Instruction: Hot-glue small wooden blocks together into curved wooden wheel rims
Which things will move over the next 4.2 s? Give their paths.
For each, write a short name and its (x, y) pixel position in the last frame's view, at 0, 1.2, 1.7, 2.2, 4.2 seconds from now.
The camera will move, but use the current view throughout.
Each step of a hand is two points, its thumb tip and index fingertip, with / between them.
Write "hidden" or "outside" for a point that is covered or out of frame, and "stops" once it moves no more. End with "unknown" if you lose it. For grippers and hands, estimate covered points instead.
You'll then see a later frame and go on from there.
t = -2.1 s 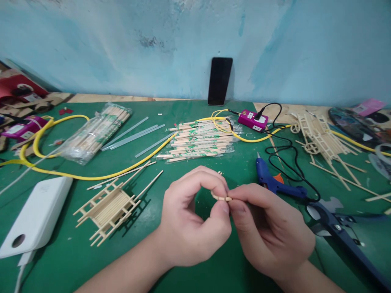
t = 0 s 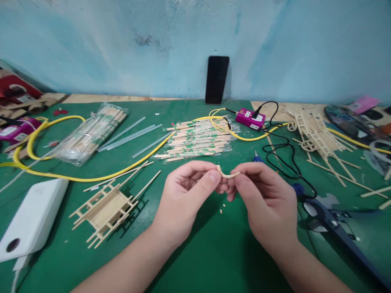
curved wooden rim piece: (226, 176) (214, 169) (210, 167) (222, 165) (225, 180)
blue hot glue gun: (259, 161) (259, 161) (270, 178) hidden (262, 184)
left hand: (224, 171)/(222, 175) (218, 163)/(218, 163) (215, 159)/(214, 159) (225, 164)/(223, 161) (222, 182)/(227, 178)
right hand: (234, 173)/(231, 178) (293, 186)/(277, 169) (278, 182)/(270, 173) unknown

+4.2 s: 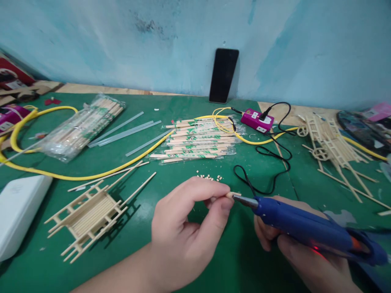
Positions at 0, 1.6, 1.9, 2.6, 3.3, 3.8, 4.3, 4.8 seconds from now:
curved wooden rim piece: (232, 195) (234, 197) (234, 197) (234, 196) (234, 196) (233, 195) (232, 194) (182, 153)
blue hot glue gun: (309, 229) (311, 231) (312, 230) (312, 231) (313, 232) (314, 234) (313, 236) (361, 212)
left hand: (227, 196)/(235, 194) (230, 202)/(241, 202) (230, 201)/(241, 200) (229, 200)/(240, 200) (229, 200)/(239, 198) (225, 198)/(241, 198) (222, 196)/(240, 197) (188, 155)/(185, 156)
right hand: (265, 224)/(271, 246) (249, 222)/(272, 240) (266, 219)/(277, 245) (255, 215)/(274, 247) (260, 217)/(275, 244) (261, 217)/(277, 249) (263, 210)/(274, 245) (360, 179)/(359, 200)

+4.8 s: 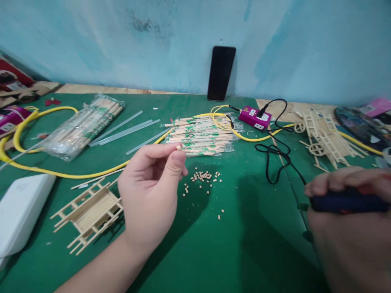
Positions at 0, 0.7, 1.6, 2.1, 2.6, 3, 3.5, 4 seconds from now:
curved wooden rim piece: (179, 149) (182, 148) (182, 154) (198, 164) (221, 180) (231, 190) (232, 191) (233, 194)
blue hot glue gun: (348, 202) (266, 173) (297, 227) stops
small wooden block: hidden hidden hidden hidden (248, 181) (238, 189) (238, 192) (239, 195)
left hand: (185, 150)/(182, 151) (187, 147)/(187, 150) (182, 144)/(185, 146) (200, 155)/(199, 157) (224, 180)/(222, 183) (234, 193)/(235, 193) (232, 195)/(233, 196) (232, 196)/(233, 198)
right hand: (350, 171)/(348, 191) (263, 185)/(268, 177) (221, 179)/(217, 184) (220, 181)/(217, 189) (243, 183)/(249, 182) (234, 192)/(247, 185) (235, 196)/(246, 192) (236, 198)/(248, 199)

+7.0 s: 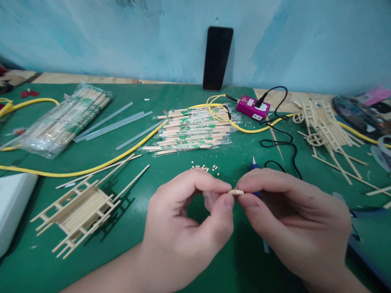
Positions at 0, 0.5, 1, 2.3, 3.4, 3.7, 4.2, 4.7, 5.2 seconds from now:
curved wooden rim piece: (234, 192) (235, 193) (235, 193) (237, 196) (224, 172) (227, 177) (229, 180) (229, 181) (217, 170)
small wooden block: (241, 193) (241, 194) (242, 194) (243, 196) (231, 169) (235, 174) (236, 179) (236, 180) (224, 165)
left hand: (227, 194)/(232, 198) (227, 196)/(232, 199) (229, 197)/(234, 200) (232, 202)/(240, 207) (231, 173)/(228, 175) (240, 187)/(230, 178) (239, 181)/(230, 182) (241, 183)/(228, 184) (224, 168)/(221, 173)
right hand: (238, 193)/(240, 196) (241, 194)/(243, 196) (242, 195)/(243, 199) (244, 197)/(242, 196) (244, 179)/(240, 172) (239, 182)/(236, 173) (238, 181)/(235, 179) (237, 182)/(235, 180) (237, 183)/(233, 173)

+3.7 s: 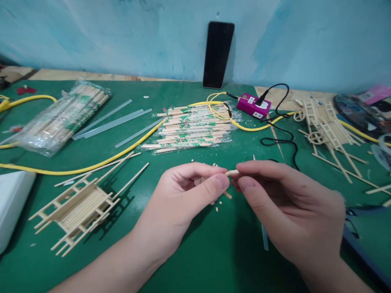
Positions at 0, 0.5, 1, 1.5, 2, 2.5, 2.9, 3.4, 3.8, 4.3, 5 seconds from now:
curved wooden rim piece: (228, 175) (229, 178) (230, 179) (217, 168) (219, 167) (231, 174) (222, 180) (227, 181) (234, 177) (235, 179) (235, 180)
small wooden block: (236, 172) (236, 177) (237, 178) (224, 163) (224, 158) (239, 173) (226, 169) (232, 176) (244, 178) (244, 180) (244, 182)
left hand: (241, 184)/(231, 176) (240, 179)/(231, 180) (242, 180)/(228, 182) (225, 165)/(222, 171) (228, 166)/(220, 176) (235, 171)/(231, 182) (231, 166)/(234, 180) (236, 170)/(236, 176) (235, 173)/(235, 179) (237, 174)/(237, 180) (238, 176)/(240, 181)
right hand: (240, 180)/(237, 170) (238, 179)/(236, 177) (238, 180)/(235, 178) (237, 181)/(233, 171) (225, 184)/(221, 188) (245, 173)/(240, 166) (247, 175)/(241, 170) (241, 185)/(239, 177) (239, 184)/(242, 177) (239, 184)/(243, 179) (241, 186)/(242, 186)

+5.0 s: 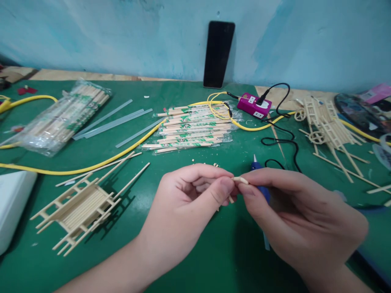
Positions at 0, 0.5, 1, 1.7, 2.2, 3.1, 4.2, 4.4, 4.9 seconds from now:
curved wooden rim piece: (236, 180) (236, 180) (232, 184) (235, 183) (234, 183) (239, 186) (241, 194) (243, 196) (246, 198)
small wooden block: (246, 181) (245, 182) (237, 179) (242, 181) (241, 181) (248, 185) (248, 195) (248, 197) (250, 199)
left hand: (239, 176)/(241, 181) (238, 176)/(241, 182) (242, 174)/(245, 184) (247, 182)/(243, 186) (250, 184)/(242, 187) (237, 190)/(242, 185) (238, 195)/(252, 195) (239, 198)/(253, 198) (241, 201)/(257, 203)
right hand: (242, 185)/(243, 186) (244, 186)/(244, 187) (242, 186)/(244, 184) (243, 184)/(236, 185) (241, 185)/(236, 184) (245, 187)/(247, 186) (242, 194)/(246, 198) (244, 195)/(246, 198) (246, 196)/(249, 201)

